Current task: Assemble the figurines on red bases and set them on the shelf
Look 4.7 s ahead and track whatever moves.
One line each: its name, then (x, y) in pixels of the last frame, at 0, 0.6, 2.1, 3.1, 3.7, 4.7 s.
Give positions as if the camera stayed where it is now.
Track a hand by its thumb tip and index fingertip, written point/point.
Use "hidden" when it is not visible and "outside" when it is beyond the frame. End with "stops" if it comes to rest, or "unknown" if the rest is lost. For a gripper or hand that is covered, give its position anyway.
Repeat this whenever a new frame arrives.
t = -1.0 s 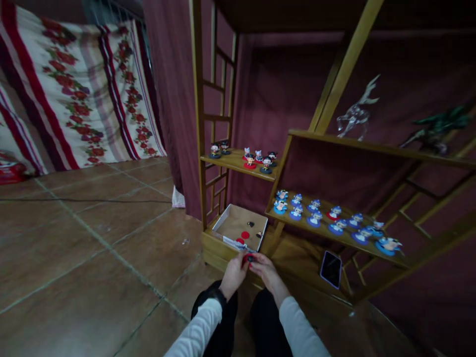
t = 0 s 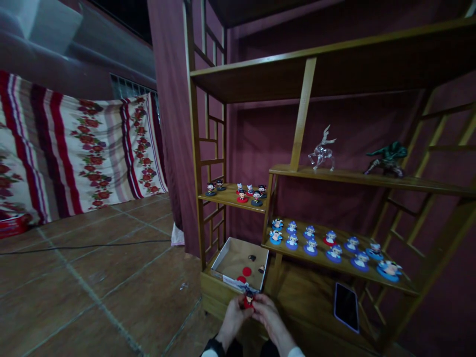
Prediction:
black-haired figurine on red base: (248, 299) (250, 297) (248, 302) (229, 272) (250, 296) (253, 300)
left hand: (257, 312)/(255, 303) (256, 307)/(250, 297) (250, 314)/(253, 299) (230, 279)/(231, 270) (250, 307)/(250, 291) (247, 308)/(250, 294)
right hand: (254, 304)/(253, 301) (256, 303)/(256, 298) (250, 306)/(248, 297) (254, 299)/(252, 295) stops

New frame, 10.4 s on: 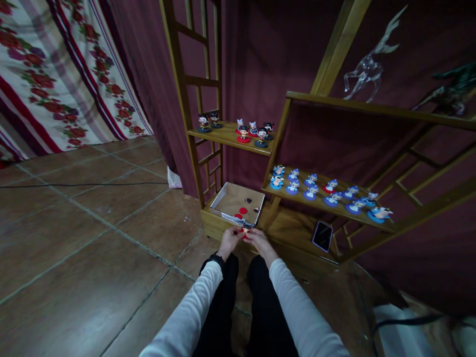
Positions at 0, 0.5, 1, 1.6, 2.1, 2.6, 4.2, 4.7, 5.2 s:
black-haired figurine on red base: (245, 233) (245, 234) (245, 232) (250, 235) (246, 235) (242, 232) (211, 176) (224, 123) (226, 124)
left hand: (246, 233)/(245, 232) (246, 234)/(243, 234) (246, 239)/(246, 228) (244, 237)/(250, 229) (244, 239)/(247, 228) (244, 238)/(246, 229) (218, 180)/(213, 175) (229, 128)/(222, 125) (229, 129)/(222, 125)

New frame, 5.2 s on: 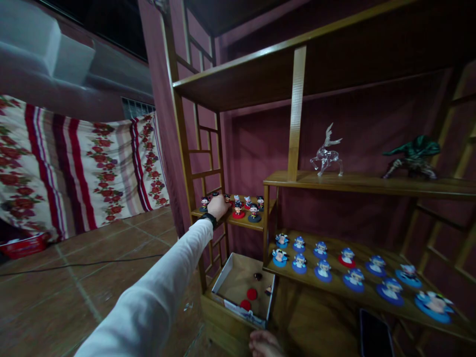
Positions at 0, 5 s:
left hand: (230, 204)/(225, 202) (213, 208)/(218, 200)

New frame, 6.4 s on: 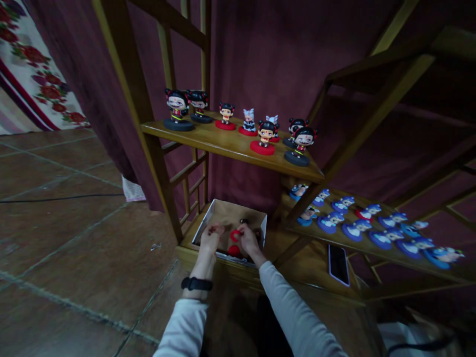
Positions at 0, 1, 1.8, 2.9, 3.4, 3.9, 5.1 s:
small black-haired figurine: (244, 221) hidden (240, 230) (244, 232) (243, 233) (242, 230) (234, 227)
round red base: (235, 235) (219, 229) (233, 229) (234, 232) stops
left hand: (225, 227)/(221, 225) (216, 230)/(216, 224) (234, 227)/(235, 227) (239, 227)/(238, 229) (239, 231)/(238, 232) (240, 232)/(237, 233) (233, 231)/(231, 231)

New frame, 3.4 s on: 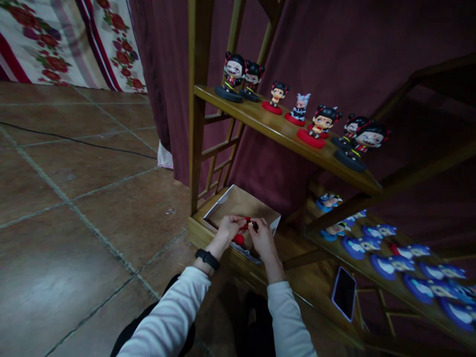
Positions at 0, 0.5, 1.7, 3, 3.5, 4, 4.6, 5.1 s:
small black-haired figurine: (254, 225) (253, 221) (246, 216) (248, 216) (254, 220) (254, 214) (250, 217) (257, 238)
round red base: (246, 223) (245, 223) (244, 224) (250, 210) (255, 212) (251, 222) (248, 226) (252, 241)
left hand: (250, 221)/(249, 222) (252, 222)/(247, 223) (244, 220)/(242, 219) (249, 217)/(247, 210) (253, 216)/(250, 210) (251, 216)/(251, 216) (249, 220)/(247, 219) (258, 244)/(254, 239)
right hand: (251, 225)/(248, 221) (249, 223)/(252, 219) (254, 220)/(256, 212) (255, 218)/(255, 215) (260, 217)/(262, 213) (256, 218)/(258, 214) (252, 223)/(254, 219) (256, 247)/(258, 242)

